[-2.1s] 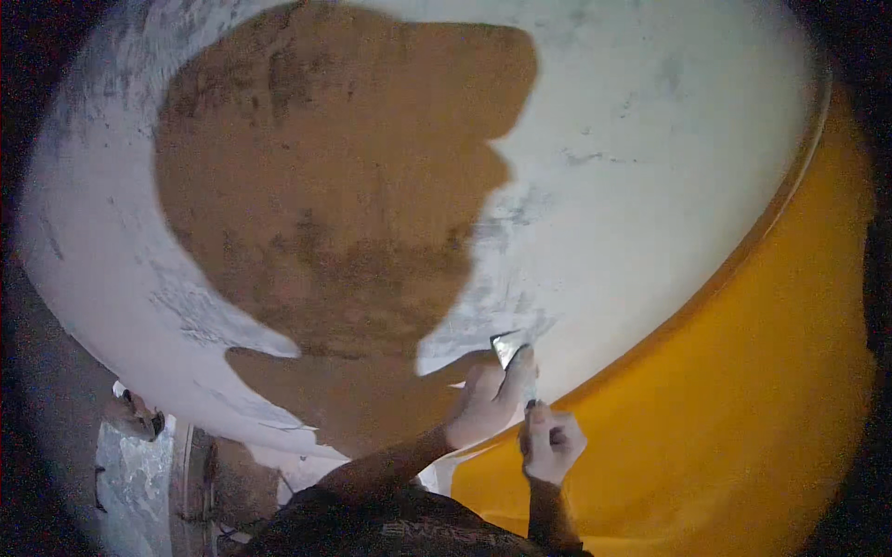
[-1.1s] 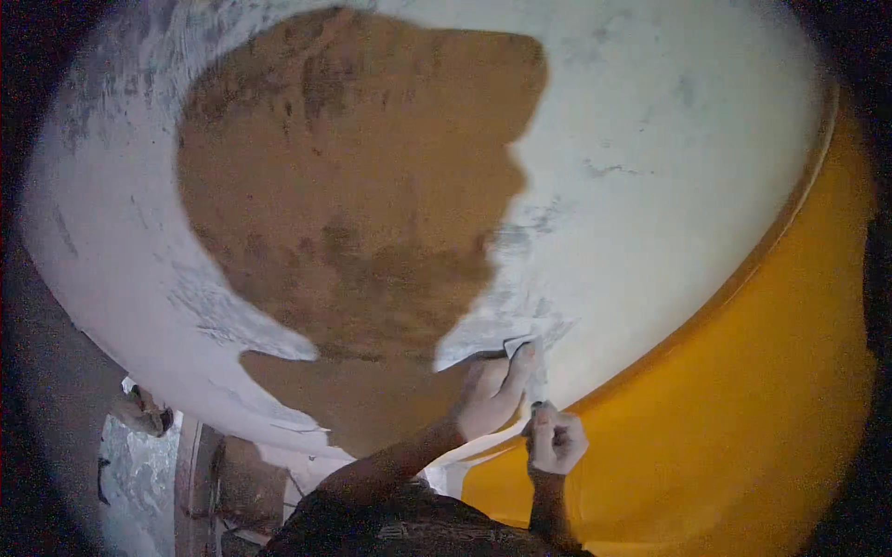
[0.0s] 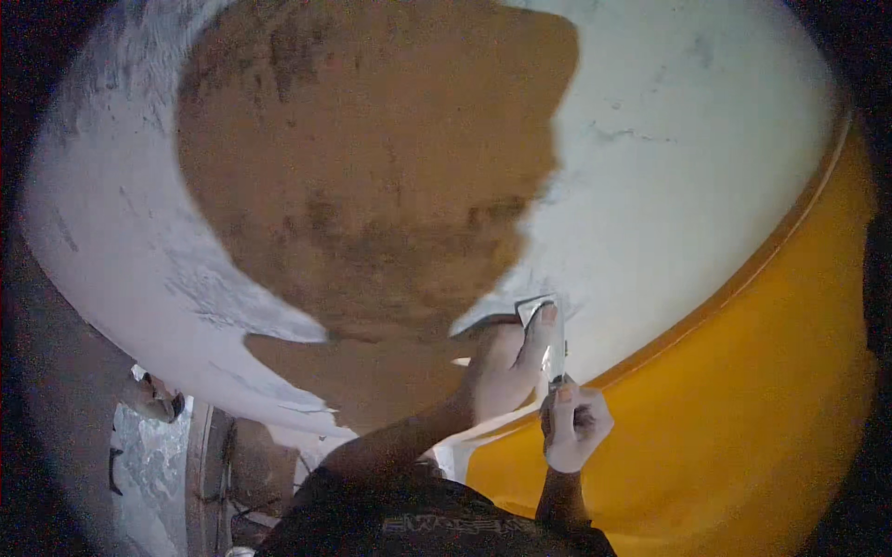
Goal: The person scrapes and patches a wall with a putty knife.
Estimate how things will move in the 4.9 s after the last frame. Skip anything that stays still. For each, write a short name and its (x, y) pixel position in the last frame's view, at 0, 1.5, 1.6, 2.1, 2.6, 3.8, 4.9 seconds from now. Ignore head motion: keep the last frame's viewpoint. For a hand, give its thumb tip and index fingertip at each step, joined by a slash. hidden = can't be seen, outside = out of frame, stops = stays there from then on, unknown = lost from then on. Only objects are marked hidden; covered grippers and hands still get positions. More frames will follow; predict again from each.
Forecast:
putty knife with white handle: (553, 365) (475, 412) (475, 401) (464, 378) (467, 412) (477, 369) (463, 396)
left hand: (545, 327)/(535, 344) (409, 429)/(406, 427) (399, 437)/(395, 432) (437, 414)/(435, 403) (431, 438)/(441, 421) (478, 451)/(484, 430) (472, 433)/(457, 412)
right hand: (562, 399)/(558, 413) (482, 431)/(482, 429) (475, 419)/(477, 419) (447, 410)/(458, 398) (448, 443)/(466, 435) (466, 447)/(496, 447) (529, 477)/(524, 438)

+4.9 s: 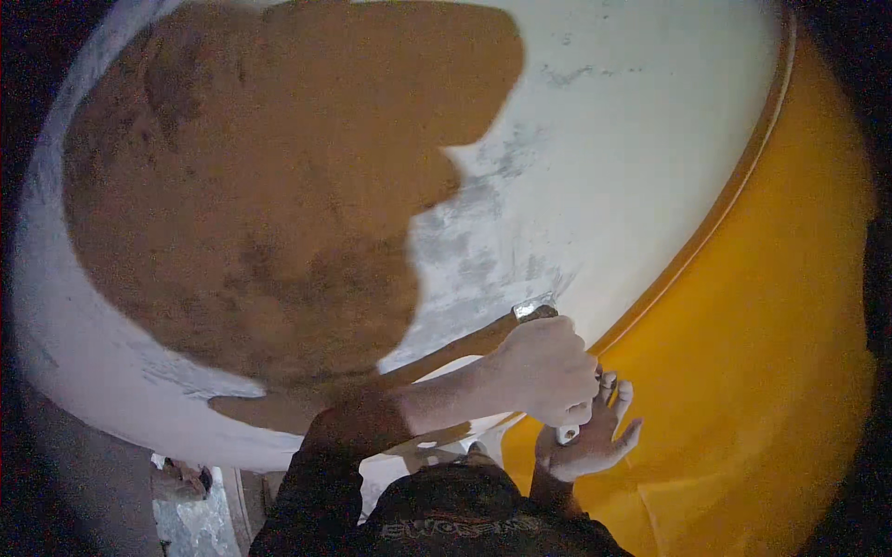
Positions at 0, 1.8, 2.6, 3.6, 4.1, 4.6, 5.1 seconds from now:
putty knife with white handle: (552, 365) (533, 327) (534, 370) (538, 370) (558, 399) (539, 410) (526, 405)
left hand: (577, 401)/(550, 386) (554, 382)/(538, 375) (567, 404)/(560, 386) (535, 354)/(519, 368) (516, 381)/(519, 365) (493, 398)/(494, 386) (478, 390)/(481, 378)
right hand: (646, 424)/(627, 386) (627, 385)/(602, 356) (581, 402)/(542, 398) (534, 406)/(550, 384) (549, 430)/(562, 414) (532, 437)/(547, 420) (521, 436)/(537, 419)

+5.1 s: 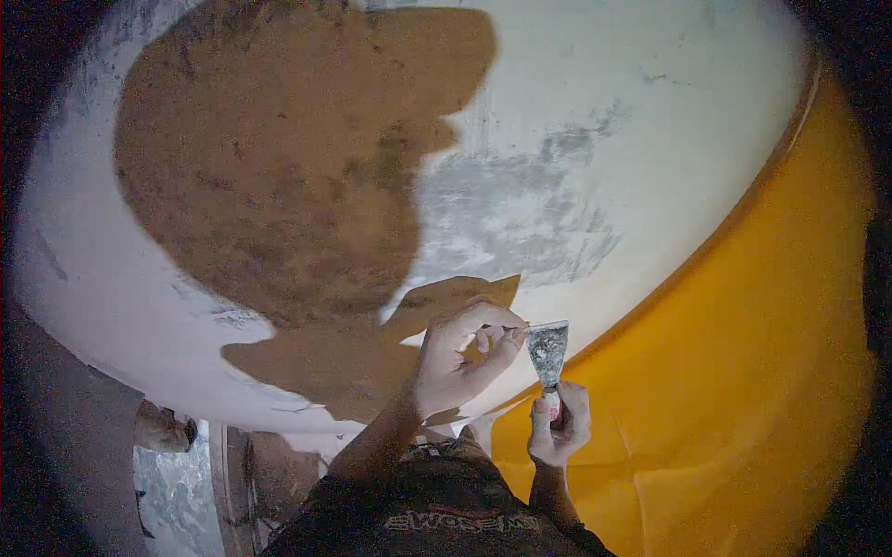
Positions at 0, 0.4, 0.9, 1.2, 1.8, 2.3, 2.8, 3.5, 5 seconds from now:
putty knife with white handle: (549, 370) (533, 375) (548, 384) (546, 389) (516, 427) (584, 378) (612, 363) (512, 341) (529, 432)
left hand: (516, 339)/(520, 328) (519, 336)/(523, 324) (456, 299)/(524, 293) (409, 273)/(524, 265) (453, 278)/(554, 288) (409, 277)/(520, 281) (462, 323)/(528, 298) (524, 355)/(538, 356) (534, 430)/(514, 461)
right hand: (540, 401)/(558, 385) (527, 405)/(544, 389) (536, 409)/(555, 393) (541, 413)/(560, 400) (555, 436)/(547, 430) (604, 406)/(602, 397) (608, 381)/(609, 373) (614, 376)/(553, 347) (679, 368)/(677, 305)

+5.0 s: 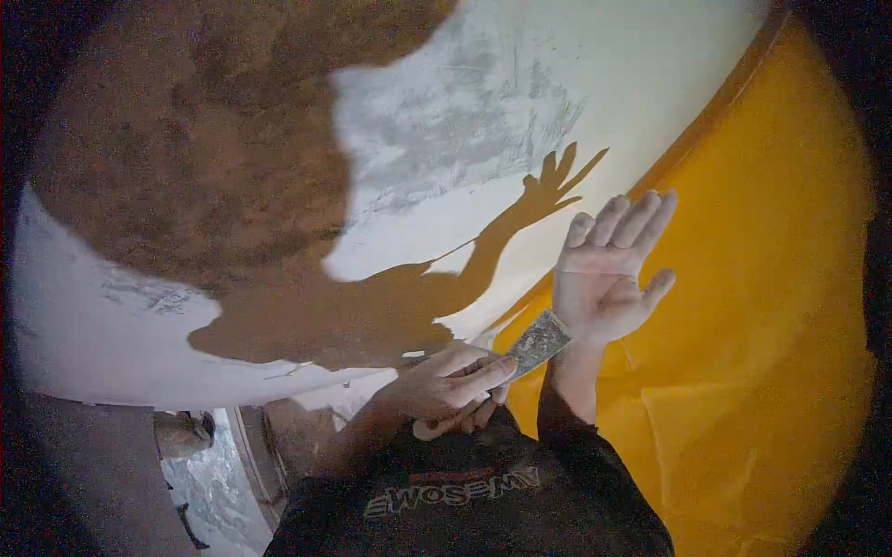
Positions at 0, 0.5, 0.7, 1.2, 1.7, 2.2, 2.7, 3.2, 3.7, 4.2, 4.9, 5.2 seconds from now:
putty knife with white handle: (509, 365) (523, 375) (514, 375) (511, 369) (502, 346) (491, 340) (487, 342) (491, 340) (484, 349) (486, 354) (472, 342) (481, 333)
left hand: (513, 362)/(496, 401) (531, 370)/(505, 411) (523, 372)/(498, 403) (510, 380)/(486, 386) (491, 358)/(468, 353) (479, 356)/(464, 338) (464, 352)/(456, 339) (481, 348)/(458, 342) (492, 353)/(456, 372) (502, 365)/(467, 369) (479, 364)/(451, 367) (474, 353)/(446, 347)
right hand: (683, 274)/(670, 196) (724, 343)/(745, 248) (713, 334)/(725, 236) (694, 302)/(668, 204) (646, 253)/(572, 178) (619, 226)/(527, 187) (607, 225)/(514, 202) (613, 230)/(520, 199) (619, 254)/(531, 207) (584, 325)/(503, 247) (496, 299)/(489, 261) (542, 340)/(530, 291)

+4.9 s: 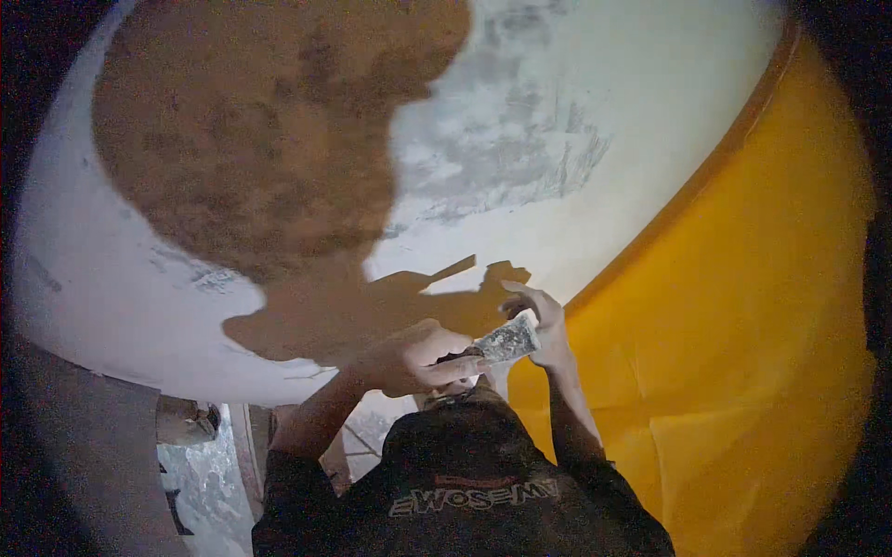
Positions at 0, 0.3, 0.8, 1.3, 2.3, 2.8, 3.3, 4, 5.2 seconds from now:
putty knife with white handle: (484, 351) (492, 345) (471, 338) (469, 367) (503, 277) (525, 256) (498, 248) (494, 262) (511, 265)
left hand: (488, 369)/(464, 372) (485, 362)/(461, 355) (473, 353)/(449, 355) (461, 341)/(463, 334) (494, 269)/(498, 264) (512, 315)/(532, 288) (526, 305)/(518, 277) (539, 306)/(504, 276) (555, 284)/(524, 273)
right hand: (509, 319)/(505, 284) (544, 352)/(537, 310) (525, 353)/(529, 311) (460, 391)/(457, 387) (496, 323)/(496, 311) (538, 289)/(521, 291) (521, 295)/(507, 296) (512, 306)/(511, 319) (541, 284)/(536, 318)

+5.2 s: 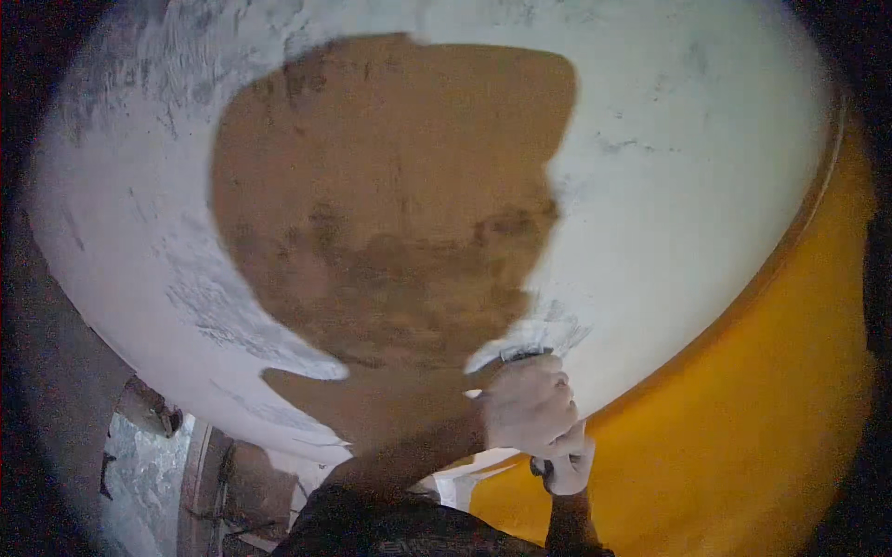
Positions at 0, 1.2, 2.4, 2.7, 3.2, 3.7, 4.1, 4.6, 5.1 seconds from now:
putty knife with white handle: (532, 404) (532, 401) (532, 386) (526, 403) (520, 408) (518, 402) (534, 377) (573, 358) (574, 392)
left hand: (572, 432)/(544, 416) (562, 439)/(539, 419) (550, 437)/(540, 414) (556, 444)/(533, 422) (557, 437)/(532, 417) (558, 438)/(526, 421) (574, 430)/(541, 397) (591, 444)/(590, 426) (562, 415)/(566, 399)
right hand: (557, 428)/(542, 459) (544, 441)/(533, 453) (537, 431)/(541, 423) (545, 440)/(526, 459) (551, 434)/(532, 457) (536, 435)/(529, 436) (541, 425)/(525, 442) (566, 429)/(563, 427) (571, 428)/(556, 419)

